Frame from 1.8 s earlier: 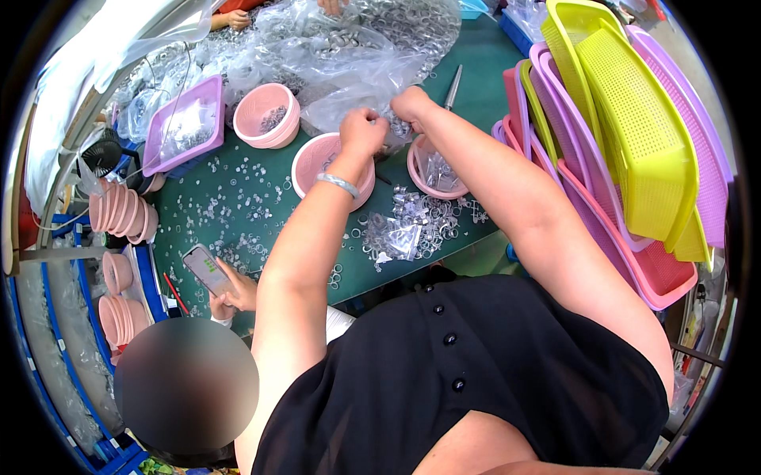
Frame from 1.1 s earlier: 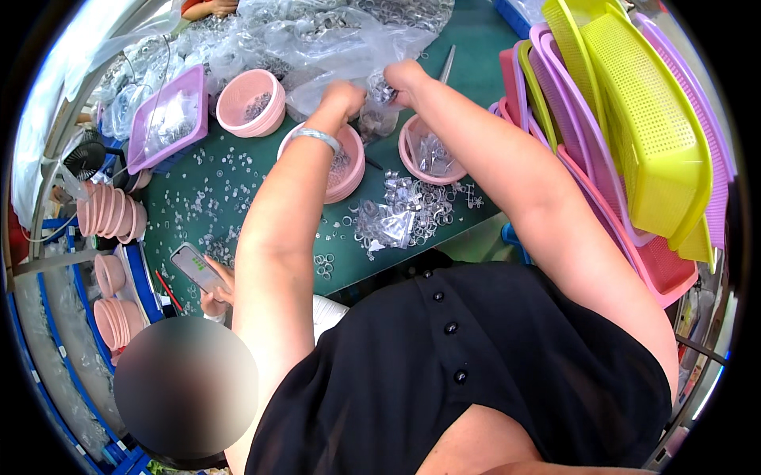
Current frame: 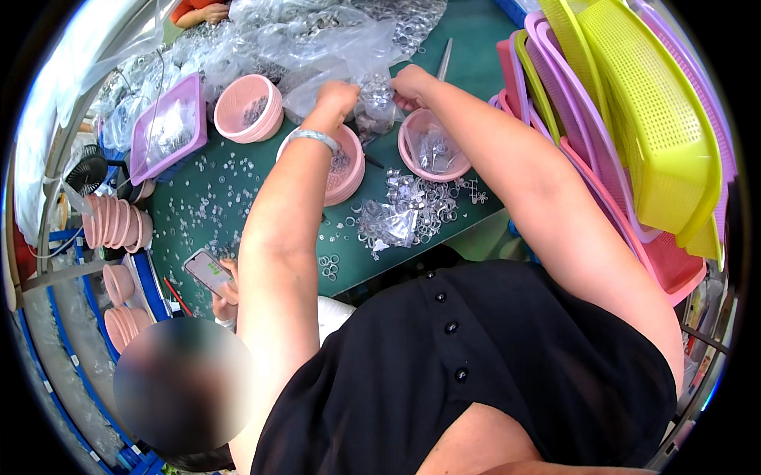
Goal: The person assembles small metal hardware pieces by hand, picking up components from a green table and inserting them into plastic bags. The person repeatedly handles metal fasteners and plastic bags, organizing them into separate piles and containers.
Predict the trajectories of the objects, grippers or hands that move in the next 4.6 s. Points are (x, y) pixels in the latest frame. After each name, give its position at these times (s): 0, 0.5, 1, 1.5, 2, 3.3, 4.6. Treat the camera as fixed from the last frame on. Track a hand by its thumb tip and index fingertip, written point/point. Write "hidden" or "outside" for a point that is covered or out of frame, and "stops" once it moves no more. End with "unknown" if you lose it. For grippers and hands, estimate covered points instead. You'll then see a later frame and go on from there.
left hand: (357, 92)/(355, 97) (358, 94)/(351, 96) (357, 96)/(348, 99) (368, 114)/(351, 114) (360, 96)/(355, 100) (360, 94)/(357, 97) (379, 107)/(376, 94)
right hand: (387, 85)/(391, 96) (397, 96)/(398, 104) (398, 80)/(403, 86) (396, 105)/(401, 110) (389, 113)/(394, 97) (401, 101)/(386, 90) (393, 95)/(391, 93)

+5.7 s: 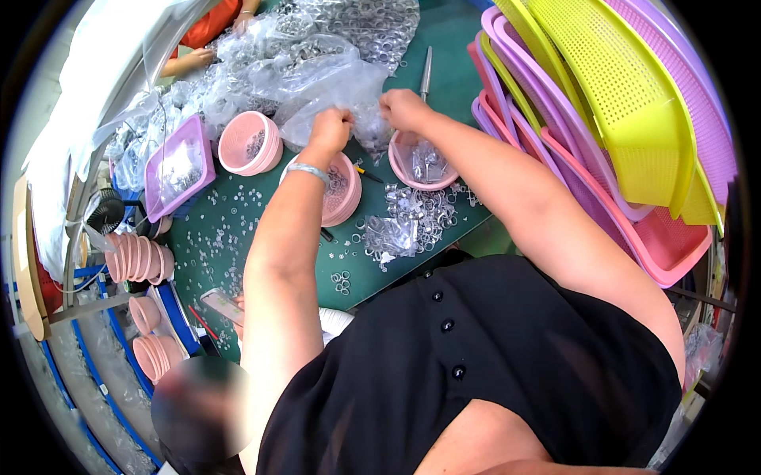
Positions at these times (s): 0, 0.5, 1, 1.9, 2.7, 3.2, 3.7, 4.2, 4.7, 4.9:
left hand: (347, 123)/(347, 119) (343, 125)/(333, 111) (381, 137)/(373, 131) (540, 272)/(530, 264) (523, 247)/(512, 244) (551, 229)/(540, 230) (600, 182)/(591, 184) (572, 113)/(568, 116) (560, 98)/(561, 104) (559, 97)/(561, 103)
right hand: (380, 111)/(382, 107) (408, 117)/(409, 116) (503, 264)/(504, 257) (593, 266)/(592, 266) (606, 275)/(606, 277) (575, 114)/(568, 88) (557, 99)/(552, 93) (556, 93)/(550, 88) stops

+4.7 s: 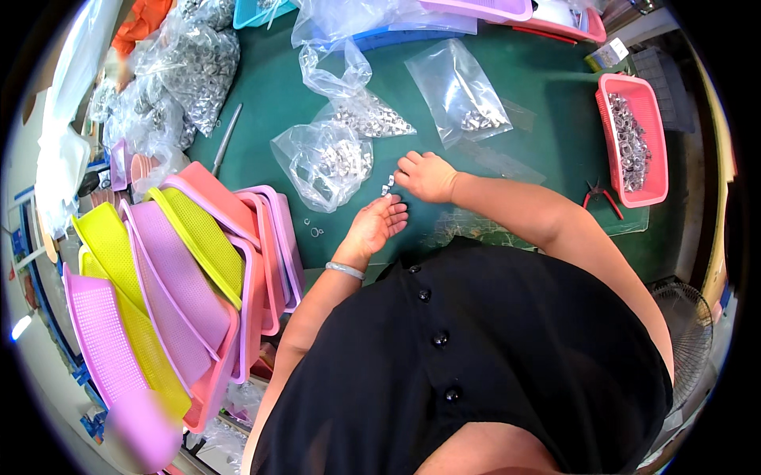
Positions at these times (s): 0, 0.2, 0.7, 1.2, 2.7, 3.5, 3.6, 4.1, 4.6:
handful of small silver metal pieces: (396, 180) (395, 181) (402, 181) (376, 214) (367, 166) (264, 112) (254, 103) (251, 47) (231, 44)
left hand: (388, 195)/(399, 199) (391, 191)/(405, 196) (392, 178)/(417, 181) (363, 195)/(376, 192) (334, 145)/(357, 130) (235, 107)/(246, 87) (229, 98)/(240, 77) (232, 50)/(240, 29) (216, 51)/(226, 31)
right hand: (412, 184)/(404, 176) (412, 183)/(405, 175) (406, 174)/(400, 166) (405, 202)/(401, 183) (482, 180)/(480, 171) (508, 203)/(508, 198) (509, 203)/(509, 197) (501, 213)/(510, 190) (502, 215)/(512, 189)

